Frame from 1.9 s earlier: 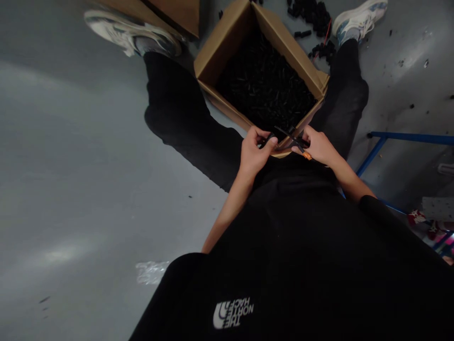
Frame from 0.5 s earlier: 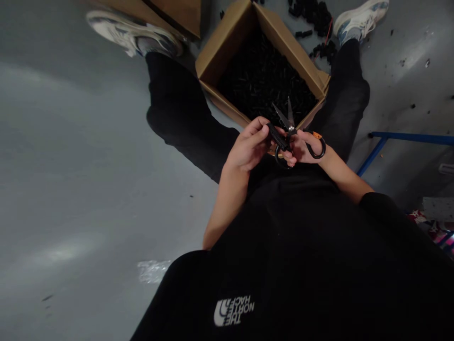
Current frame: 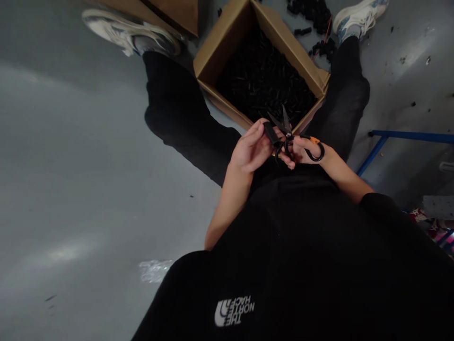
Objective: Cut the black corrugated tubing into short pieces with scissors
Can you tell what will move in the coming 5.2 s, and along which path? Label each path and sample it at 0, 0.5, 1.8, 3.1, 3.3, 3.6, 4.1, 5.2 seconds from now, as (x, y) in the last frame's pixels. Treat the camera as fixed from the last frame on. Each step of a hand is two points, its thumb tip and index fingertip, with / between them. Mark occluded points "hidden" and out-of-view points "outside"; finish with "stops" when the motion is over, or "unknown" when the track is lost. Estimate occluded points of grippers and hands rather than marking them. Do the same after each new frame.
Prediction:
orange and black scissors: (289, 137) (293, 148) (307, 138) (302, 116) (291, 120) (291, 115) (295, 121) (292, 136)
black corrugated tube: (272, 135) (283, 157) (273, 141) (267, 140) (260, 133) (266, 135) (278, 129) (271, 127)
left hand: (264, 124)/(265, 131) (276, 148)/(271, 146) (267, 133)/(260, 134) (261, 133)/(257, 134) (250, 126)/(246, 129) (260, 128)/(253, 125) (285, 138)/(274, 127) (279, 131)/(270, 123)
right hand: (294, 134)/(282, 152) (302, 143)/(290, 164) (318, 142)/(296, 154) (299, 127)/(292, 121) (283, 134)/(287, 118) (278, 129)/(284, 120) (277, 133)/(286, 124) (278, 149)/(289, 133)

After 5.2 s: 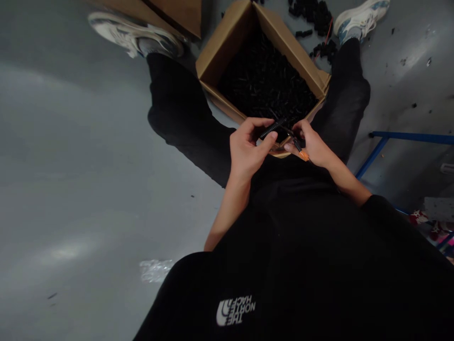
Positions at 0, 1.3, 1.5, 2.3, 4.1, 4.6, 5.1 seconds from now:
left hand: (279, 131)/(271, 124) (277, 130)/(272, 120) (278, 129)/(272, 120) (278, 132)/(269, 133) (280, 133)/(272, 134) (266, 124)/(263, 129) (276, 130)/(268, 125)

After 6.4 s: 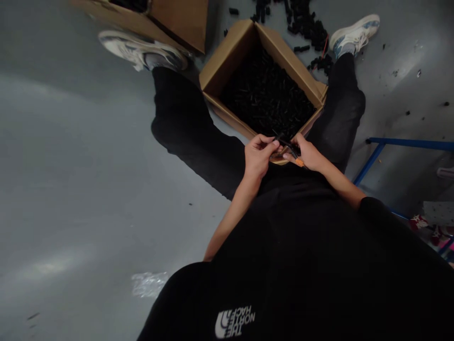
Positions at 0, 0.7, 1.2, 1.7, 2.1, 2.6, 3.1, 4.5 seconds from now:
orange and black scissors: (290, 149) (287, 148) (289, 149) (288, 140) (286, 135) (288, 136) (289, 135) (295, 144)
black corrugated tube: hidden hidden hidden hidden hidden hidden (265, 107) (283, 132)
left hand: (279, 139)/(269, 143) (276, 140)/(267, 141) (276, 143)/(277, 147) (265, 137)/(263, 124) (257, 124)/(258, 123) (265, 124)/(262, 121) (266, 111)/(260, 105) (288, 129)/(277, 134)
right hand: (278, 157)/(293, 146) (275, 155)/(293, 148) (276, 154)/(291, 149) (277, 142)/(290, 145) (276, 138)/(288, 143) (277, 137)/(288, 143) (276, 136)/(289, 138) (283, 149)/(293, 143)

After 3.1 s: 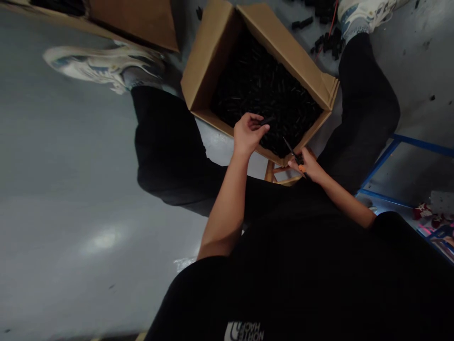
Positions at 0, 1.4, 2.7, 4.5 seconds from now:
orange and black scissors: (295, 156) (304, 174) (306, 176) (378, 151)
black corrugated tube: (266, 121) (291, 169) (291, 175) hidden
left hand: (268, 127)/(259, 121) (296, 170)/(283, 168) (297, 180)/(285, 179) (266, 121)/(262, 116)
right hand: (282, 163)/(296, 157) (292, 182)/(301, 171) (300, 185)/(310, 174) (391, 150)/(370, 153)

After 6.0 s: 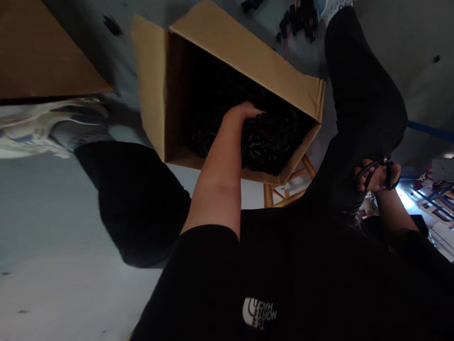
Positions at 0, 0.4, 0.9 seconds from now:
left hand: (265, 114)/(262, 105) (268, 147)/(269, 135) (289, 155)/(288, 140)

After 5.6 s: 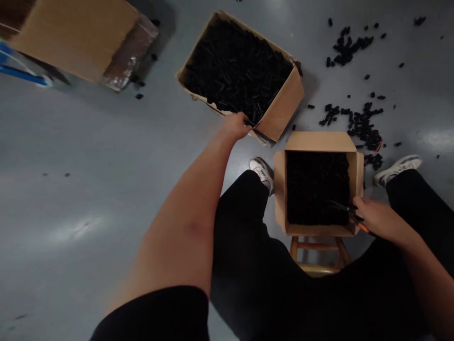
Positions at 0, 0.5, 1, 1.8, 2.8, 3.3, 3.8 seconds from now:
orange and black scissors: (350, 210) (353, 208) (346, 205) (388, 189) (355, 183) stops
black corrugated tube: hidden hidden (257, 97) (351, 190) (359, 169) stops
left hand: (250, 127)/(247, 121) (263, 112)/(252, 105) (272, 104)/(251, 89) (358, 206)/(355, 184) (361, 178)/(345, 169) stops
right hand: (354, 218)/(357, 214) (369, 215)/(358, 208) (347, 211)/(350, 206) (371, 207)/(364, 182) (343, 196)/(350, 182) (343, 197)/(351, 185) (343, 198)/(353, 187)

